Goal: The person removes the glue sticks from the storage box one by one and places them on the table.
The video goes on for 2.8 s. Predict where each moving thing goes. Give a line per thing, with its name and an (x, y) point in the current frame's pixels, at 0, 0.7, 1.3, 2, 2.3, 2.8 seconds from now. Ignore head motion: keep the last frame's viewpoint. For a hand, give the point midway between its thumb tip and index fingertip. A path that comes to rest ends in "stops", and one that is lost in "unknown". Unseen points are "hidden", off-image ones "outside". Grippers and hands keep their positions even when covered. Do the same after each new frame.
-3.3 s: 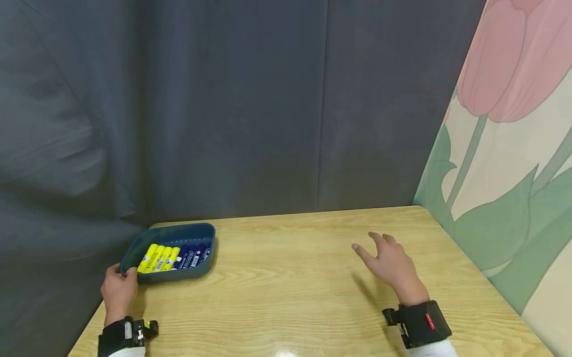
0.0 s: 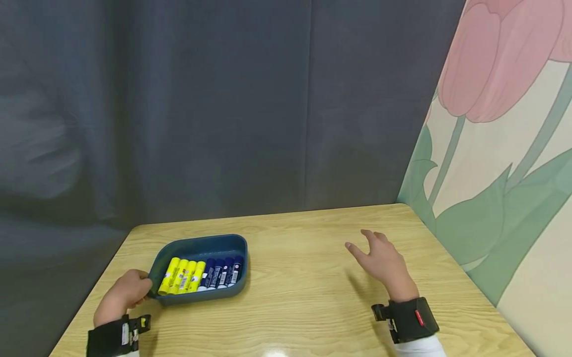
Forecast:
right hand: (362, 238) (325, 227) (297, 232) (269, 240) (261, 244) (252, 252)

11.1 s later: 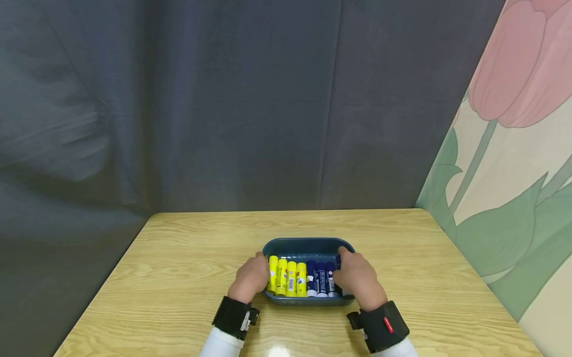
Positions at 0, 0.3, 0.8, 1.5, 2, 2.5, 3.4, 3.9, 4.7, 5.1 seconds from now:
dark blue glue stick: (341, 270) (343, 269) (352, 266) (364, 266) (372, 267) (373, 273) stops
right hand: (345, 263) (346, 260) (353, 255) (365, 253) (373, 256) (374, 259) (372, 265) (374, 264) (376, 263) (377, 260)

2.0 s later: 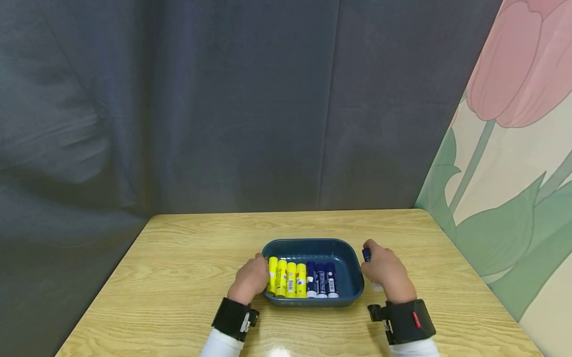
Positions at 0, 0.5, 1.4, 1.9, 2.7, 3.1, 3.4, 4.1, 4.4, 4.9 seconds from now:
right hand: (373, 256) (373, 260) (372, 265) (374, 264) (375, 263) (377, 260) (375, 252) (351, 252) (343, 257) (339, 262)

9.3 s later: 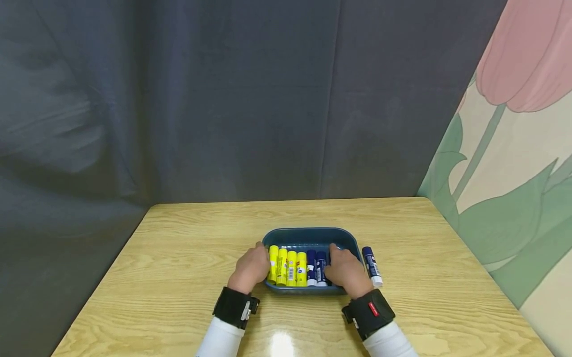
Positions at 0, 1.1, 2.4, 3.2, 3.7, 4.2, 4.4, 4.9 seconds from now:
dark blue glue stick: (330, 267) (335, 261) (363, 247) (381, 256) (384, 262) stops
right hand: (337, 258) (335, 250) (363, 233) (383, 241) (387, 248) (387, 251) (387, 250) (392, 247)

